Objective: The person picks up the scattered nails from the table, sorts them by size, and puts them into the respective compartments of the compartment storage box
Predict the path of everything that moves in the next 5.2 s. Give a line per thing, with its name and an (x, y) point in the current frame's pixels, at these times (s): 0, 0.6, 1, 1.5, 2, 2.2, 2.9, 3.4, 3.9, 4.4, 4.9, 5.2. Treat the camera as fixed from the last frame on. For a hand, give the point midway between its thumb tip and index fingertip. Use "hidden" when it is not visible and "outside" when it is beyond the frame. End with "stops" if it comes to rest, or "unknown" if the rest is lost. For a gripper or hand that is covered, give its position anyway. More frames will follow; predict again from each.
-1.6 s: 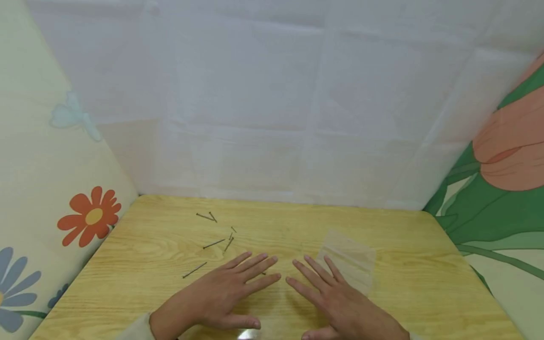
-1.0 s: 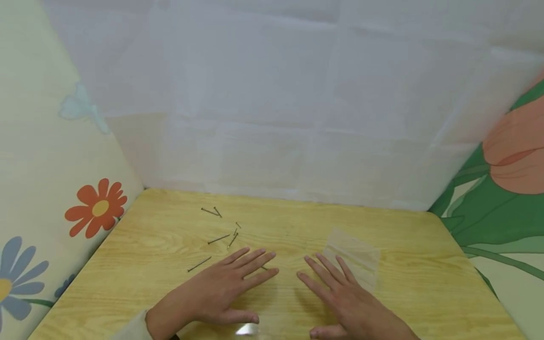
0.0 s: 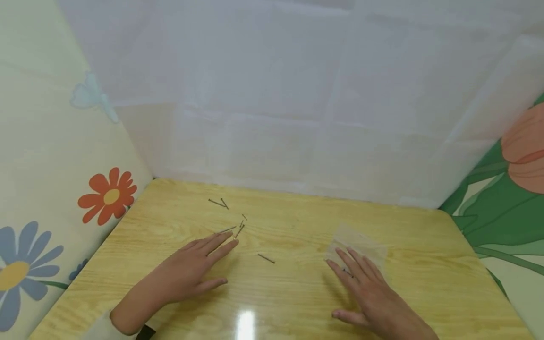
long steel nail: (206, 254) (206, 254) (206, 254) (206, 254) (206, 254) (206, 253) (206, 253) (206, 254) (226, 247) (266, 245) (303, 249) (322, 251)
left hand: (223, 261) (194, 257) (187, 261) (187, 262) (186, 261) (186, 261) (184, 259) (183, 261) (203, 253) (242, 248) (279, 249) (296, 247)
right hand: (321, 288) (330, 279) (346, 269) (363, 264) (363, 266) (363, 267) (362, 267) stops

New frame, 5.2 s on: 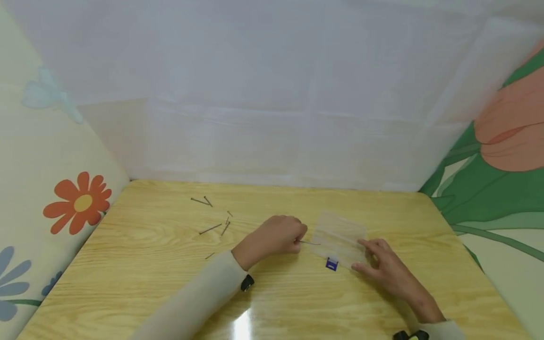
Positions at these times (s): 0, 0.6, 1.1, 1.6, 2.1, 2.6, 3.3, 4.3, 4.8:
long steel nail: (309, 243) (326, 236) (325, 242) stops
left hand: (283, 241) (306, 233) (309, 231) (298, 232) (282, 235) (241, 233) (200, 229) (191, 234) (190, 236)

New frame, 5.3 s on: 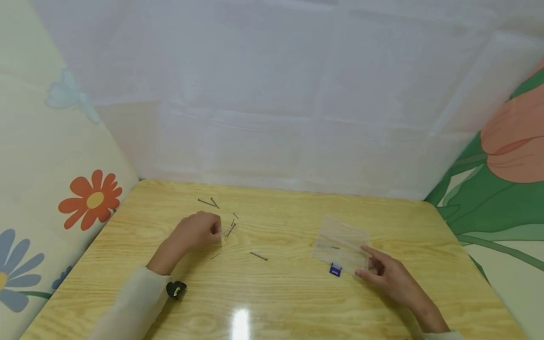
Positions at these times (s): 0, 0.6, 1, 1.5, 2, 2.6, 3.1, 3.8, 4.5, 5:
long steel nail: (225, 233) (262, 236) (287, 243) (313, 243) (327, 240) stops
left hand: (206, 235) (243, 239) (264, 242) (290, 243) (306, 240) (309, 241) (310, 234) (277, 229) (223, 224) (207, 223)

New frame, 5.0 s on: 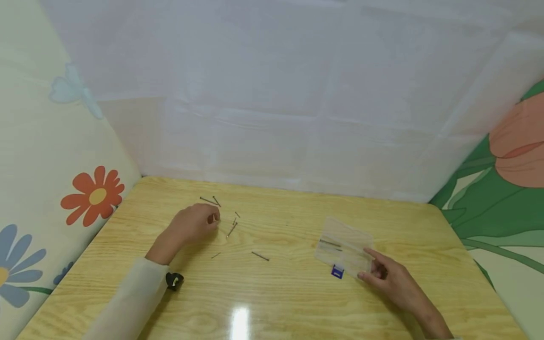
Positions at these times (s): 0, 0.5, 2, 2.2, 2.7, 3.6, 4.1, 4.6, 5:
long steel nail: (209, 201) (209, 201) (209, 204) (209, 204) (212, 206) (248, 209) (278, 223) (305, 235) (322, 239)
left hand: (209, 222) (198, 208) (190, 204) (189, 206) (192, 208) (230, 212) (257, 224) (283, 233) (299, 237)

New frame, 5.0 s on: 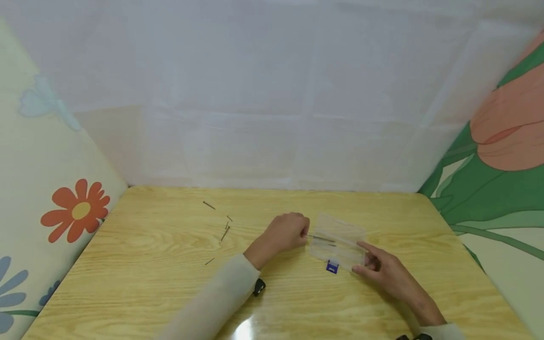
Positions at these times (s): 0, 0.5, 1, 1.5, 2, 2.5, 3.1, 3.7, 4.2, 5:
long steel nail: (315, 236) (329, 237) stops
left hand: (292, 236) (306, 238) (310, 238) (314, 236) (298, 232) (275, 238) (259, 252) (243, 256) (242, 257) (239, 257)

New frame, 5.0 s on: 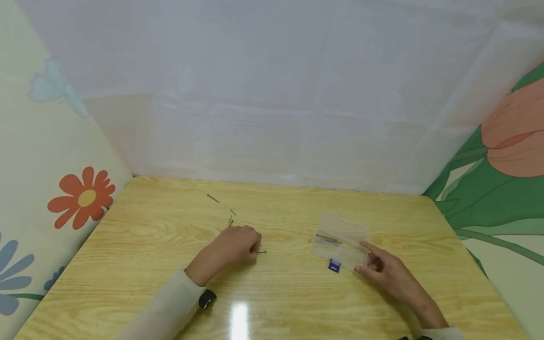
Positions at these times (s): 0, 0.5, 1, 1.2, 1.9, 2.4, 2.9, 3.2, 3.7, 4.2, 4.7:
medium steel nail: (258, 252) (260, 250) (271, 250) (275, 252) (312, 254) (340, 253) (355, 259) (356, 260) stops
left hand: (241, 252) (243, 252) (255, 252) (260, 252) (292, 254) (322, 254) (336, 257) (336, 258) (335, 253) (300, 244) (258, 230)

